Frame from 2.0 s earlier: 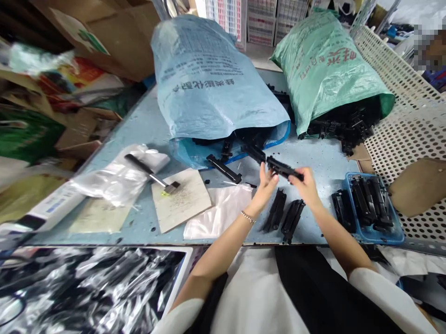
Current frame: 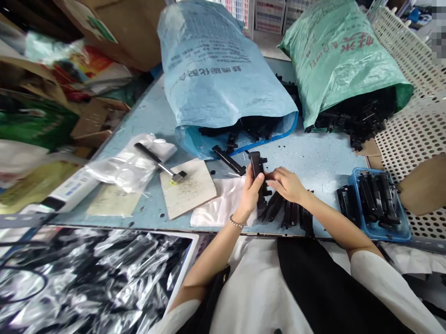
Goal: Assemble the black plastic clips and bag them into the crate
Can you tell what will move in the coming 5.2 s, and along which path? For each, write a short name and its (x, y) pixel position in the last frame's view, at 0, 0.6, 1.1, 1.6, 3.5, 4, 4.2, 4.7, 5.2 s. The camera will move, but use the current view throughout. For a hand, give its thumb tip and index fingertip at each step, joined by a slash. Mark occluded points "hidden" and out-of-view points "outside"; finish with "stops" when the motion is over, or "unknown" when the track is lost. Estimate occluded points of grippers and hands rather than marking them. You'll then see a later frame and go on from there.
black plastic clip: (229, 161) (229, 161) (229, 161) (230, 174) (269, 196) (268, 192) (264, 186) (272, 186) (249, 176)
black plastic clip: (258, 174) (258, 179) (267, 200) hidden hidden (275, 199) stops
black plastic clip: (306, 220) (306, 220) (306, 220) (306, 220) (306, 220) (311, 203) (310, 192) (310, 188) (310, 188)
left hand: (262, 174)/(259, 163) (260, 170)/(266, 176) (271, 190)/(272, 184) (231, 172)/(226, 161) (278, 201)/(266, 177) (271, 182)/(267, 175) (263, 174)/(267, 178) (247, 203)/(246, 206) (234, 205)/(236, 206)
right hand: (266, 181)/(265, 174) (264, 203)/(270, 200) (243, 170)/(247, 168) (242, 184)/(244, 182) (276, 208)/(280, 218) (311, 200)/(312, 191) (306, 189)/(304, 178) (275, 200)/(273, 199) (253, 189)/(252, 191)

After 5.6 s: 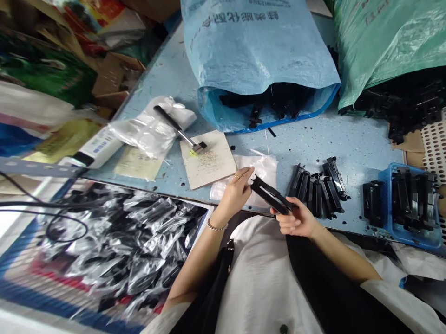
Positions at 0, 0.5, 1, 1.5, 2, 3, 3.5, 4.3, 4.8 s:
black plastic clip: (270, 195) (271, 186) (138, 257) hidden hidden hidden hidden hidden hidden
black plastic clip: (298, 185) (298, 185) (298, 185) (295, 186) (288, 189) (252, 199) hidden hidden hidden
black plastic clip: (313, 195) (313, 195) (313, 195) (313, 195) (313, 195) (313, 195) (314, 196) (284, 171) (268, 191)
small clear plastic bag: (258, 176) (266, 180) (148, 251) hidden hidden hidden hidden hidden hidden
small clear plastic bag: hidden hidden hidden (257, 180) (259, 182) (252, 194) hidden hidden hidden
left hand: (249, 186)/(258, 169) (256, 212)/(270, 198) (117, 261)/(127, 255) (260, 188)/(257, 187) (263, 182)/(259, 181) (256, 233)/(265, 218) unknown
right hand: (286, 195)/(275, 212) (277, 194)/(273, 208) (289, 199)/(288, 192) (293, 197)/(298, 180) (293, 191)/(286, 197) (271, 216)/(266, 210) (315, 206)/(324, 210) (280, 183)/(275, 184) (273, 201)/(275, 206)

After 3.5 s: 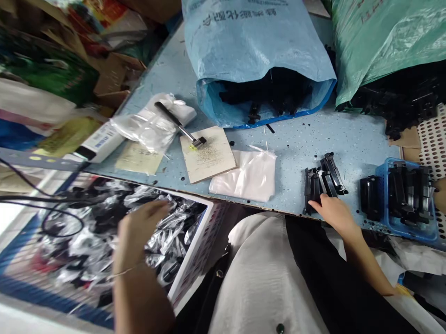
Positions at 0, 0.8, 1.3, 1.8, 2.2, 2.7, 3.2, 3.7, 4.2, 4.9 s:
black plastic clip: (311, 189) (281, 163) (266, 182) hidden hidden hidden hidden hidden hidden hidden
black plastic clip: (326, 183) (326, 183) (326, 183) (326, 183) (326, 188) (290, 188) (288, 185) (269, 182) hidden hidden
black plastic clip: (334, 173) (334, 173) (334, 173) (334, 173) (334, 173) (334, 173) (334, 173) (334, 173) (330, 167) (314, 186)
small clear plastic bag: hidden hidden hidden hidden (255, 174) (260, 171) (261, 170) (268, 177) hidden hidden
right hand: (313, 200)/(321, 204) (278, 176)/(273, 177) (271, 193)/(273, 199) (306, 190)/(299, 186) (332, 200)/(338, 201) (297, 201)/(292, 207) (286, 199)/(279, 199) (276, 195)/(277, 197) (321, 173)/(320, 166) (316, 192)/(319, 185)

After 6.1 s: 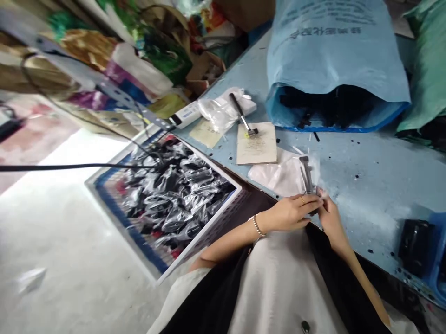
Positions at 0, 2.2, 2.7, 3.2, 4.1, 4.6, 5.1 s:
bagged black clip: hidden hidden (135, 169) (186, 195) (199, 223) hidden hidden
right hand: (310, 199)/(309, 196) (251, 190)/(241, 184) (249, 188)/(240, 183) (201, 191)/(203, 189) (201, 215)/(202, 220) (212, 215)/(209, 216) (236, 214)/(233, 213)

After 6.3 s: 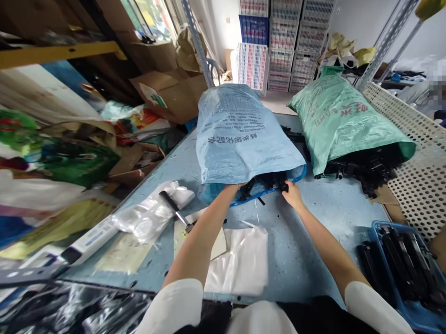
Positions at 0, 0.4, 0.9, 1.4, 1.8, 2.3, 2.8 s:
black plastic clip: (282, 186) (307, 208) (299, 268) (269, 272) (288, 265) (301, 259) (304, 272)
left hand: (258, 174)/(253, 167) (276, 198)/(271, 185) (298, 249)/(292, 242) (282, 239)/(279, 238) (287, 234)/(287, 237) (296, 238)/(296, 235) (281, 223)/(276, 212)
right hand: (283, 192)/(283, 182) (308, 220)/(306, 218) (304, 240)/(301, 234) (283, 268)/(285, 268) (286, 277)/(288, 275) (281, 195)/(282, 194) (283, 198)/(284, 197)

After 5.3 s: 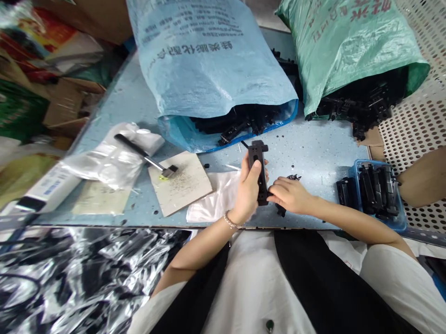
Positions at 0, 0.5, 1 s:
black plastic clip: (259, 172) (269, 190) (261, 173)
right hand: (265, 197)/(273, 200) (271, 204)/(273, 201) (268, 202)/(274, 201)

